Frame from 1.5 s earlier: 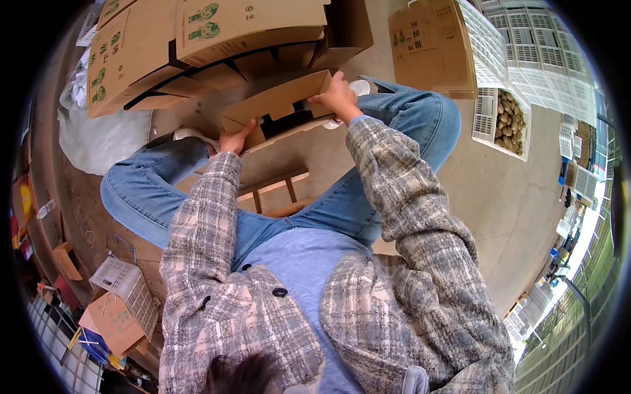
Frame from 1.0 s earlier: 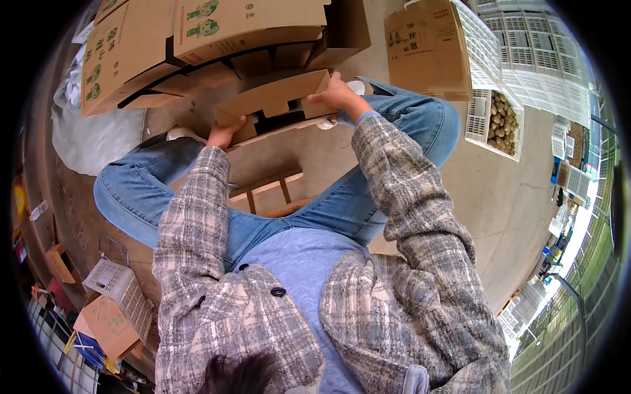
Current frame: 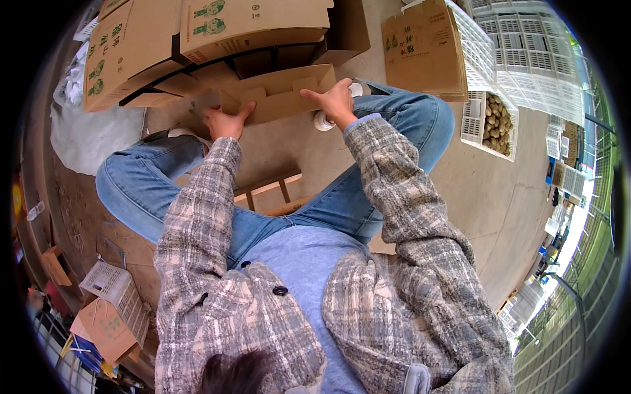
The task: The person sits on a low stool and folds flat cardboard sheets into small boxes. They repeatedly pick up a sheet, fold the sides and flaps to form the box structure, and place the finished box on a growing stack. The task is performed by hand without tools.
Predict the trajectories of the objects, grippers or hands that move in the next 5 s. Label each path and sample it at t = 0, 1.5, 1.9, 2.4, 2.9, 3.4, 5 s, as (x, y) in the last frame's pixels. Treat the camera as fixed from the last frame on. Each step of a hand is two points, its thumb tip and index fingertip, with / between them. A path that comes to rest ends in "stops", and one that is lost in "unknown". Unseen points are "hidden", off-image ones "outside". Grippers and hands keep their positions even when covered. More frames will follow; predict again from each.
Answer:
brown cardboard box with green print: (277, 94) (279, 117) (277, 107) (286, 102) (242, 130) (249, 136) (158, 140)
left hand: (253, 107)/(213, 109) (255, 126)/(232, 129) (253, 119)/(233, 119) (254, 137)/(253, 84) (160, 194)/(158, 146) (212, 163)/(209, 148) (291, 201)/(287, 202)
right hand: (302, 93)/(339, 87) (303, 114)/(340, 102) (304, 105)/(335, 94) (306, 103)/(328, 92) (381, 93)/(377, 76) (245, 180)/(245, 167) (369, 161)/(370, 155)

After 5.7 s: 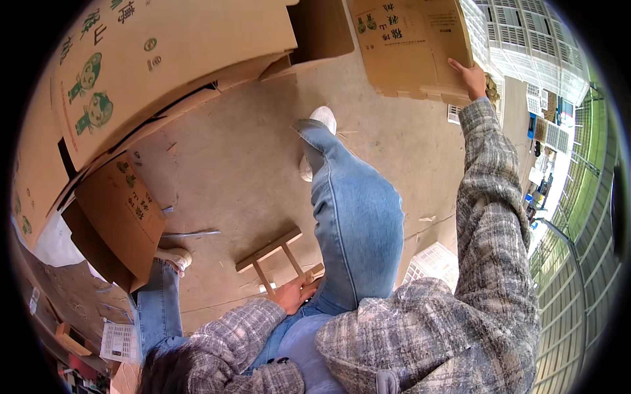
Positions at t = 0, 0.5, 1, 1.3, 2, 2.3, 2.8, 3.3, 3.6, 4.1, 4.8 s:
brown cardboard box with green print: (317, 34) (317, 34) (317, 34) (317, 34) (354, 9) (339, 6) (225, 194) (141, 199) (135, 195) (141, 254) (141, 254)
stack of flat cardboard sheets: (412, 47) (525, 188) (499, 217) (476, 154) (483, 130) (482, 155) (465, 103) (320, 52) (312, 70) (299, 72) (299, 72)
left hand: (313, 289)/(304, 279) (320, 286)/(306, 276) (300, 303)/(295, 290) (286, 301)/(280, 290) (363, 73)/(382, 35) (329, 66)/(328, 62) (242, 252)/(235, 253) (167, 255)/(164, 257) (167, 252)/(156, 243) (249, 302)/(239, 288) (253, 286)/(248, 273)
right hand: (449, 59)/(459, 63) (536, 166)/(546, 148) (494, 184)/(505, 173) (479, 141)/(488, 130) (481, 171)/(490, 169) (488, 216)/(494, 215) (488, 124)/(495, 116) (344, 45)/(357, 33) (326, 46)/(327, 30) (307, 37)/(314, 35) (487, 54)/(484, 46)

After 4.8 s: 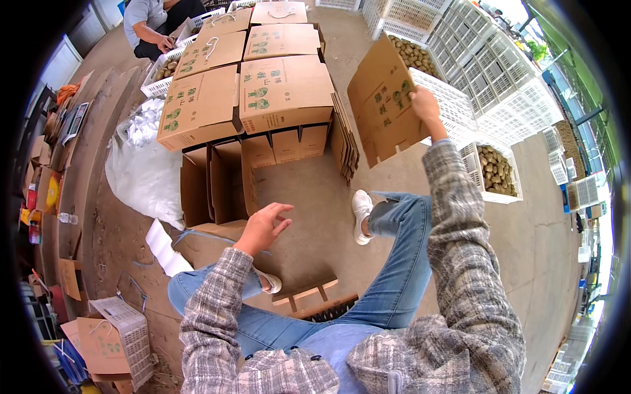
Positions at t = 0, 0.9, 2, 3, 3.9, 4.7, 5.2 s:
brown cardboard box with green print: (387, 100) (306, 241) (312, 236) (314, 223) (328, 191) (308, 246) (302, 245)
left hand: (291, 221)/(292, 207) (258, 234)/(261, 231) (282, 235)/(275, 237) (299, 203)/(294, 201) (193, 191)/(201, 183) (220, 217)/(215, 201) (270, 201)/(272, 198)
right hand: (415, 94)/(417, 93) (369, 200)/(366, 197) (345, 240)/(341, 239) (320, 246)/(314, 245) (386, 153)/(380, 145) (333, 212)/(330, 222) (324, 217)/(328, 214)

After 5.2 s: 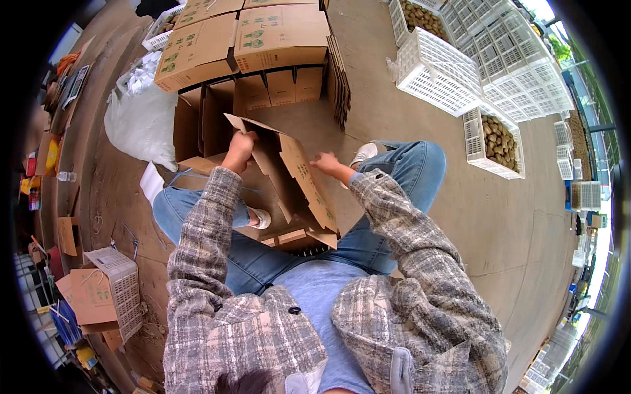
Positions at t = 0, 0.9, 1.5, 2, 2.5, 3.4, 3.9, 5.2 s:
brown cardboard box with green print: (288, 182) (281, 157) (296, 169) (301, 169) (301, 178) (303, 168) stops
left hand: (256, 133)/(259, 131) (237, 155)/(209, 142) (275, 149)/(271, 147) (289, 153)/(295, 144) (306, 183)/(299, 165) (309, 192)/(305, 162) (308, 175)/(303, 150) (279, 165)/(262, 145)
right hand: (314, 158)/(319, 156) (313, 164)/(309, 163) (332, 174)/(329, 175) (334, 171)/(330, 169) (335, 187)/(325, 180) (342, 167)/(354, 140) (325, 161)/(352, 149) (327, 173)/(347, 153)

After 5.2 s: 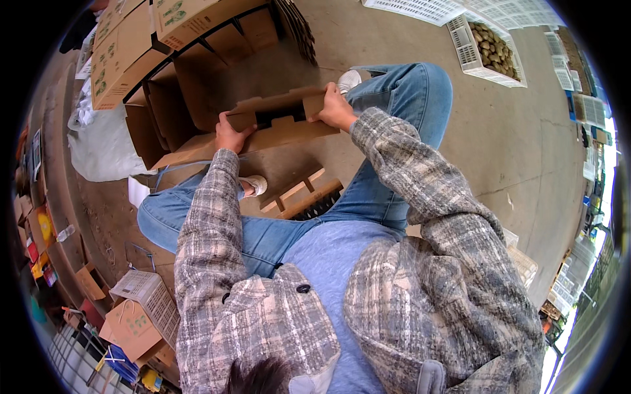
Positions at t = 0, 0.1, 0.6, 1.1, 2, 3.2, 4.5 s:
brown cardboard box with green print: (281, 118) (283, 119) (280, 120) (286, 141) (287, 137) (286, 134) (274, 73)
left hand: (254, 126)/(230, 111) (255, 126)/(231, 112) (241, 120)/(232, 120) (254, 138)/(248, 139) (267, 146)/(247, 130) (271, 159)/(240, 119) (229, 118)/(220, 114)
right hand: (310, 119)/(328, 89) (311, 118)/(329, 90) (307, 112)/(323, 87) (302, 111)/(307, 107) (306, 131)/(313, 101) (306, 123)/(312, 100) (284, 71)/(286, 54)

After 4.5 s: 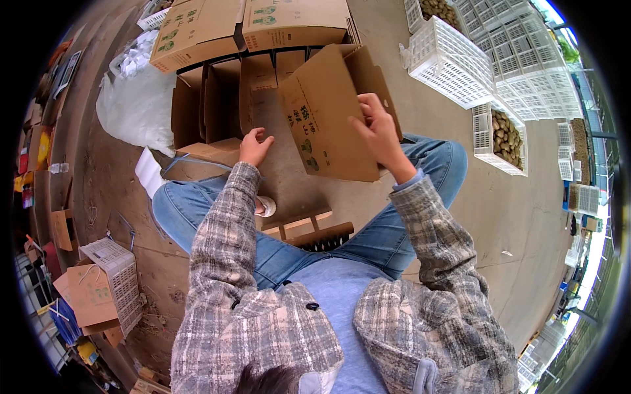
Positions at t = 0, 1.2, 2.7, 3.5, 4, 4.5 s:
brown cardboard box with green print: (335, 113) (265, 95) stops
brown cardboard box with green print: hidden hidden (337, 97) (378, 151) (393, 179) (332, 148)
left hand: (271, 135)/(262, 128) (279, 126)/(280, 128) (258, 94)/(216, 72) (283, 118)/(297, 124) (372, 200)/(356, 159) (286, 124)/(281, 124)
right hand: (350, 116)/(355, 102) (362, 67)/(364, 65) (442, 110)/(432, 98) (473, 125)/(467, 121) (437, 128)/(439, 133) (396, 138)/(396, 142)

